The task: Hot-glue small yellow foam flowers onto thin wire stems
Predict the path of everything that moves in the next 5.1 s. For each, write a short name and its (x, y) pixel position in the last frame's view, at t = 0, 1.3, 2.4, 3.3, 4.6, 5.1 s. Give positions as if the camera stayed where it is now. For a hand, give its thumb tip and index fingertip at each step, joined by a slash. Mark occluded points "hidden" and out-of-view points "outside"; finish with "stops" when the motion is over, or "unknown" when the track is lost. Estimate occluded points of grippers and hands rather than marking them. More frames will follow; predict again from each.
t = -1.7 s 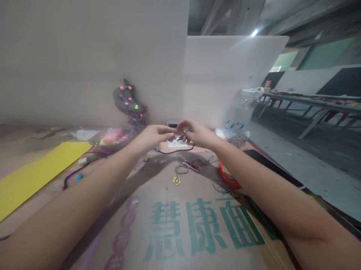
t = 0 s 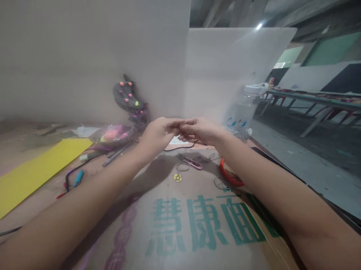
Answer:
left hand: (180, 128)/(185, 123) (183, 158)/(185, 159) (178, 148)/(180, 149) (176, 153)/(178, 153) (169, 108)/(173, 115) (175, 143)/(176, 142)
right hand: (178, 129)/(176, 130) (187, 143)/(187, 146) (192, 144)/(188, 146) (185, 137)/(183, 138) (177, 135)/(176, 138) (184, 134)/(183, 135)

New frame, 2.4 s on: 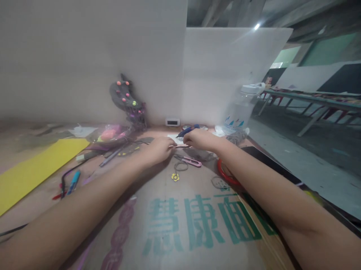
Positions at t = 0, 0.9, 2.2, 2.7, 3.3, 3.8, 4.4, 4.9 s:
left hand: (175, 148)/(178, 148) (174, 152)/(176, 152) (166, 107)/(171, 115) (173, 142)/(174, 142) (170, 143)/(171, 144) (155, 117)/(156, 121) (168, 123)/(164, 135) (181, 134)/(184, 141)
right hand: (190, 143)/(186, 145) (183, 137)/(181, 138) (174, 134)/(173, 138) (182, 133)/(181, 135) (181, 150)/(178, 150) (182, 151)/(179, 151) (176, 137)/(174, 139) (179, 136)/(175, 128)

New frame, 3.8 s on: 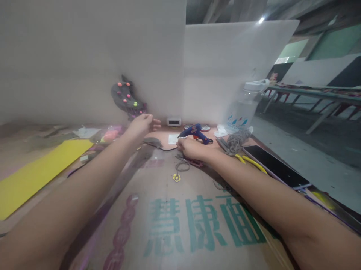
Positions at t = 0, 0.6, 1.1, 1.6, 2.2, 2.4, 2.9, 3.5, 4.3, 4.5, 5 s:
left hand: (156, 117)/(157, 122) (168, 124)/(165, 135) (181, 135)/(185, 142) (189, 145)/(185, 154) (189, 136)/(197, 145) (183, 128)/(194, 139) (195, 149)/(190, 154) (178, 132)/(178, 142) (189, 159)/(194, 136) (207, 163)/(211, 153) (167, 120)/(168, 137)
right hand: (184, 151)/(181, 151) (177, 138)/(175, 140) (179, 137)/(175, 128) (186, 159)/(185, 135) (192, 144)/(183, 141) (201, 136)/(187, 137) (189, 148)/(179, 146) (230, 146)/(221, 152) (208, 126)/(207, 132) (193, 139)/(191, 144) (190, 156)/(184, 136)

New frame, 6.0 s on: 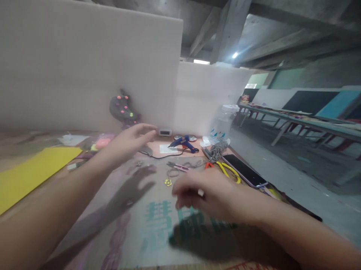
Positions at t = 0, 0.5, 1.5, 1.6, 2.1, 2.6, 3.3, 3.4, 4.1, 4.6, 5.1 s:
yellow foam flower with thin gray stem: (168, 182) (168, 182) (168, 182) (168, 182) (167, 180) (168, 176) (168, 171) (168, 171) (169, 176) (168, 173) (166, 169)
left hand: (158, 132)/(157, 130) (160, 141)/(159, 140) (171, 182)/(169, 180) (171, 182)/(169, 181) (174, 182)/(172, 181) (170, 174)/(172, 173) (169, 170)/(169, 175) (168, 169)/(168, 175) (171, 175)/(171, 181) (170, 171)/(171, 178) (167, 168)/(168, 174)
right hand: (178, 202)/(170, 201) (261, 115)/(270, 97) (178, 167)/(176, 170) (177, 170)/(171, 168) (177, 170)/(169, 165) (174, 171)/(169, 169) (173, 173)/(172, 176) (174, 171)/(173, 173) (177, 170)/(174, 172) (180, 163)/(175, 157) (175, 169)/(178, 174)

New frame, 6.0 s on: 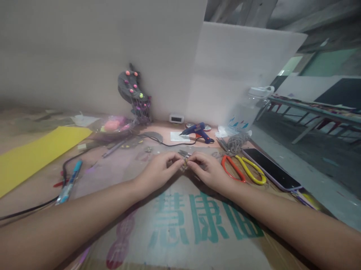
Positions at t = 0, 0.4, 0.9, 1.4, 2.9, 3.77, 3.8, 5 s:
pink thread snips: (185, 154) (185, 154) (191, 156) (215, 131) (194, 164) stops
right hand: (188, 162)/(188, 166) (202, 145)/(197, 146) (195, 157)/(191, 156) (221, 134)/(214, 131) (196, 166)/(191, 159) (196, 165)/(192, 159) (197, 165)/(192, 159) (200, 169)/(194, 158)

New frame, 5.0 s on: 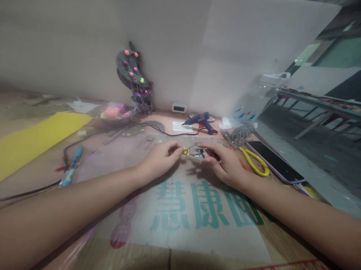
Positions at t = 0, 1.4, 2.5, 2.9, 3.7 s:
yellow foam flower with thin gray stem: (186, 151) (187, 151) (187, 151) (187, 151) (182, 144)
pink thread snips: (200, 155) (192, 175) stops
left hand: (183, 149)/(181, 156) (186, 149)/(185, 155) (187, 148)/(183, 154) (187, 148)/(184, 155) (182, 142)/(178, 149)
right hand: (203, 159)/(197, 148) (210, 146)/(208, 145) (210, 141)/(208, 150) (200, 152)/(196, 146) (199, 150)/(200, 153)

